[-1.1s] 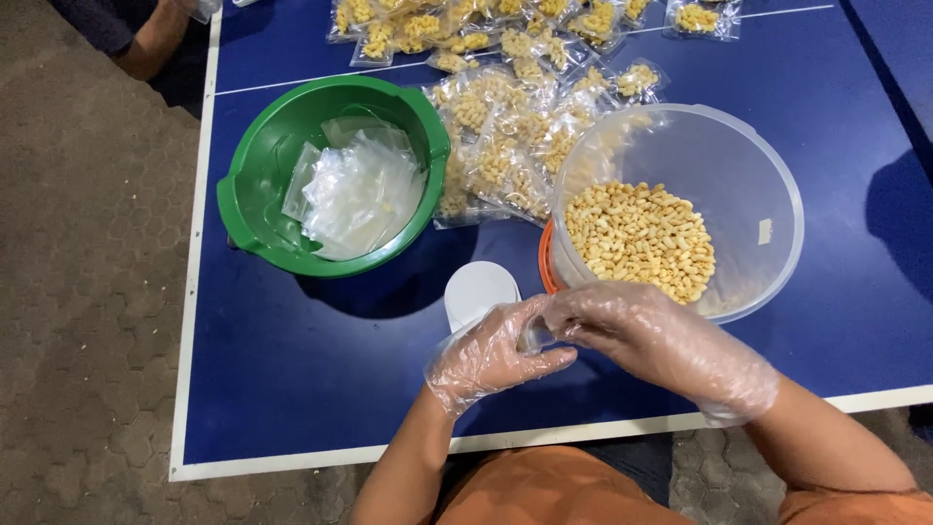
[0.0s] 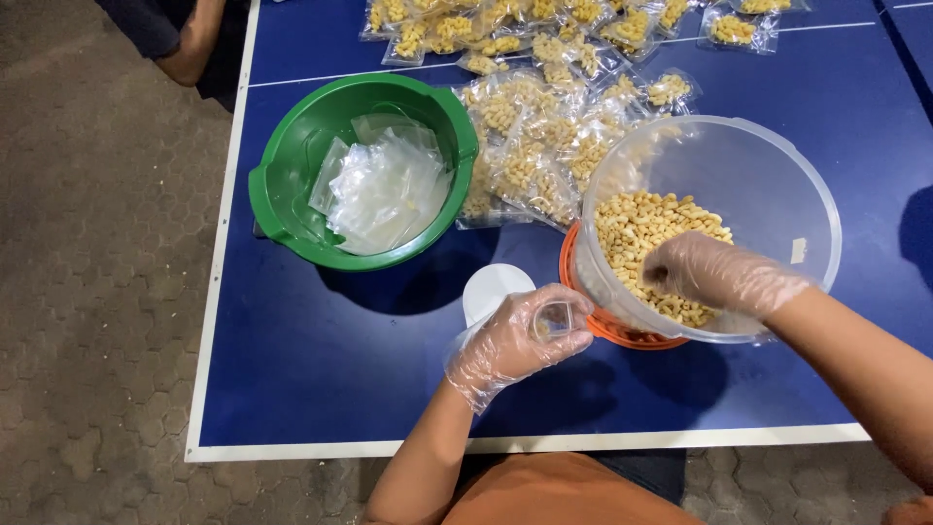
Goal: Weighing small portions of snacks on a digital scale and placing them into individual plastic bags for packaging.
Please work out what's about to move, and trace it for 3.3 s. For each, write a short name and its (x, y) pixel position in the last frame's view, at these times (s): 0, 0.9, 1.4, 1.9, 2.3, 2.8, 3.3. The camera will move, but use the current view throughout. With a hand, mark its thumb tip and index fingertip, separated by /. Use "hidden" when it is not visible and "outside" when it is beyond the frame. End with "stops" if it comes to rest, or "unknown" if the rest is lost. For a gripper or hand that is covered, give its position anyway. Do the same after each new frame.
small clear plastic bag: (551, 322) (553, 321) (561, 328) (541, 317) (538, 314) (530, 307) (548, 313)
left hand: (586, 335)/(589, 311) (607, 328)/(588, 308) (603, 338)/(590, 310) (575, 332)/(571, 309) (571, 330)/(569, 306) (565, 316)/(564, 299) (588, 326)/(584, 299)
right hand: (661, 282)/(658, 296) (577, 315)/(569, 307) (583, 326)/(559, 310) (646, 309)/(612, 278) (644, 321)/(633, 316) (641, 254)/(628, 253) (581, 322)/(551, 303)

